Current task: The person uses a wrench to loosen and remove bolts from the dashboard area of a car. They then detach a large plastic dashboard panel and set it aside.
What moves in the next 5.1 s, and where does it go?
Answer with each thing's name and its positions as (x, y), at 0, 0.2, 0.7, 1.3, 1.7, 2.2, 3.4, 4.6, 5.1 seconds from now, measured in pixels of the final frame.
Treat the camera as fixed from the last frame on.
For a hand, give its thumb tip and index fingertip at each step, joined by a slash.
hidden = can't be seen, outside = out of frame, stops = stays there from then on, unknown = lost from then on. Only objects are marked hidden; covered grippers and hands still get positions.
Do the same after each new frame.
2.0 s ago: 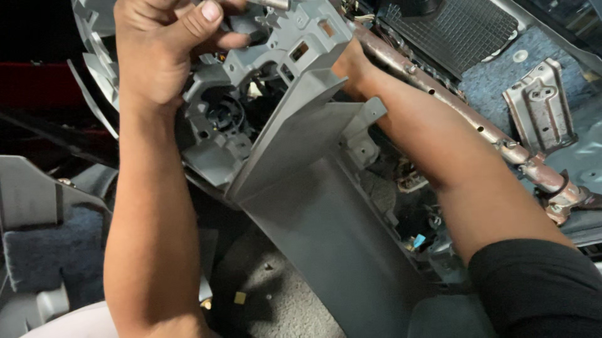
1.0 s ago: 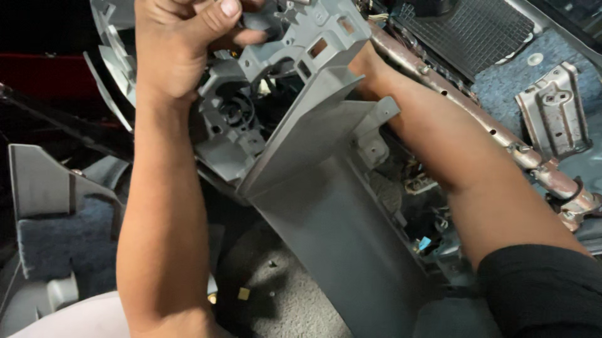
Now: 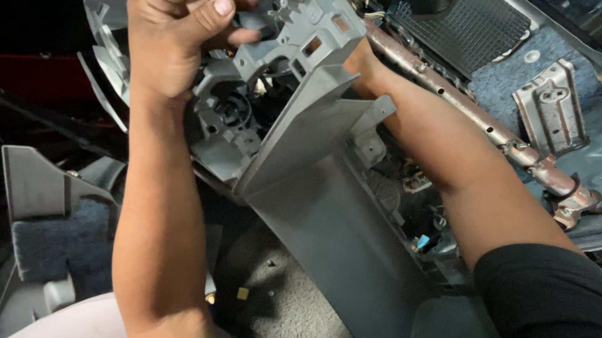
T-handle socket wrench: hidden hidden hidden hidden hidden (148, 20) (153, 2) outside outside
left hand: outside/(225, 6) outside/(226, 6) outside/(228, 8) outside/(227, 3) outside (19, 5)/outside outside outside outside
right hand: (318, 35)/(304, 15) (308, 49)/(297, 26) (315, 53)/(302, 32) (320, 58)/(312, 44) (366, 112)/(360, 108) (402, 145)/(402, 136) (417, 209)/(413, 188) (375, 189)/(370, 170) (374, 185)/(369, 165)

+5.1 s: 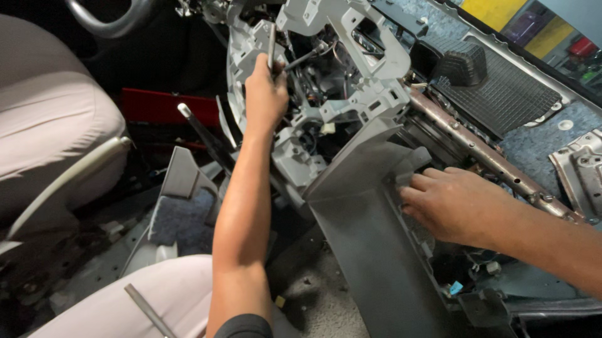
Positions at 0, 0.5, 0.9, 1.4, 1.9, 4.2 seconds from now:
T-handle socket wrench: (292, 65) (288, 56) (285, 51) (291, 51) (286, 52) (263, 42)
left hand: (282, 71)/(274, 66) (268, 65)/(250, 49) (255, 55)/(234, 41) (263, 47)/(215, 10) (244, 28)/(202, 44) (266, 49)/(262, 54)
right hand: (409, 215)/(407, 199) (410, 218)/(408, 203) (408, 223)/(406, 208) (423, 223)/(424, 209) (389, 183)/(392, 173) (262, 41)/(275, 42)

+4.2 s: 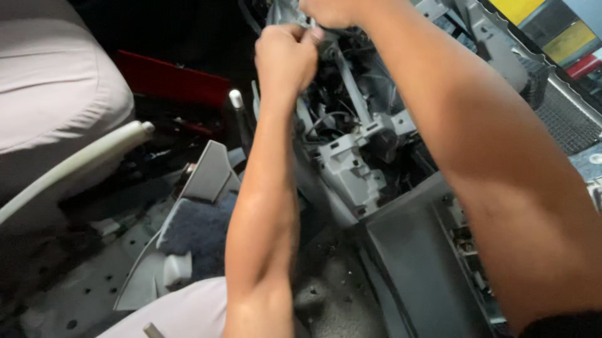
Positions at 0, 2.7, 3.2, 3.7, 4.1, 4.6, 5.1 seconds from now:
T-handle socket wrench: (311, 24) outside (315, 26) (309, 66) (306, 79) (318, 81) (315, 78)
left hand: (319, 33)/(312, 39) (355, 5)/outside outside (328, 32)/(329, 21) (316, 41)/(319, 33) (323, 47)/(324, 41) (321, 42)/(324, 41)

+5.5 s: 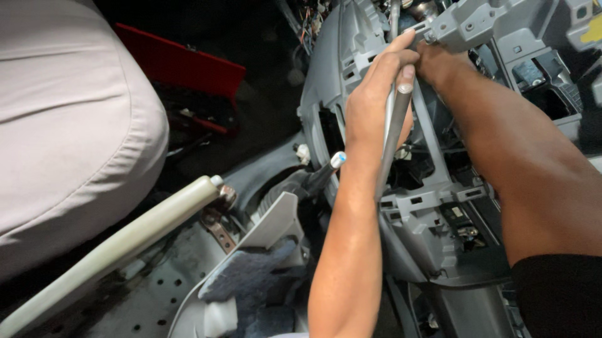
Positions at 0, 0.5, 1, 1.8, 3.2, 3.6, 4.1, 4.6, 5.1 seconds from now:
T-handle socket wrench: (391, 103) (390, 105) (392, 103) (391, 103) (389, 104) (388, 103) (389, 106) (396, 99) (404, 101)
left hand: (410, 65)/(413, 63) (409, 66)/(413, 62) (410, 65)/(414, 61) (412, 63)/(415, 60) (408, 62)/(413, 59) (406, 62)/(412, 59) (404, 63)/(411, 58) (415, 57)/(420, 48) (416, 59)/(424, 47)

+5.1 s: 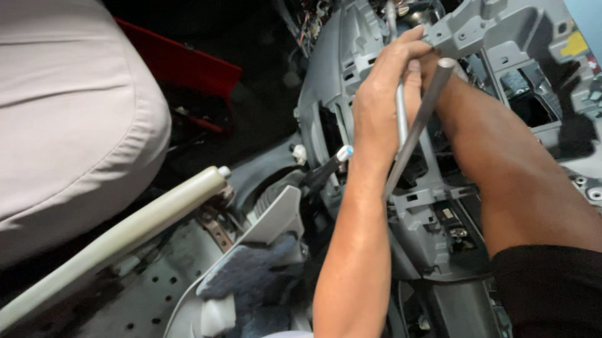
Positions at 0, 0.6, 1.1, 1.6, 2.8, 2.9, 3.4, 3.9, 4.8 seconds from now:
T-handle socket wrench: (401, 103) (459, 163) outside (371, 193) (447, 236) (447, 234) (488, 326) outside (437, 334)
large gray plastic dashboard panel: (435, 225) (435, 225) (435, 225) (435, 225) (435, 225) (435, 225) (435, 225) (435, 225) (403, 221)
left hand: (412, 64)/(420, 53) (512, 103)/(518, 88) outside (385, 240)/(367, 228) (462, 261)/(439, 249) (461, 257)/(442, 247) (505, 298)/(484, 298) outside outside
right hand: (387, 72)/(385, 62) (463, 139)/(465, 124) (512, 309)/(505, 297) (505, 150)/(547, 112) unknown

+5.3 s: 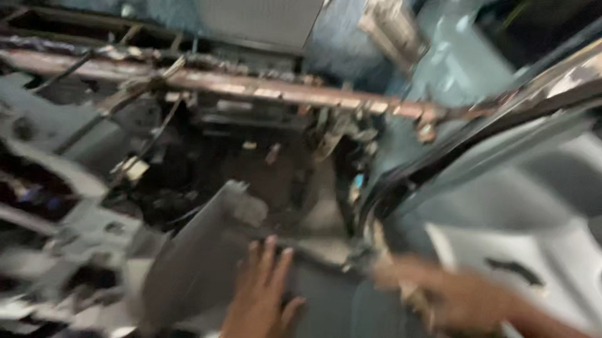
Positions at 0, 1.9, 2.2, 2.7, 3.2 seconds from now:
large gray plastic dashboard panel: (132, 268) outside stops
silver car door: (531, 244) outside outside outside hidden
left hand: (301, 301)/(289, 249) outside outside outside unknown

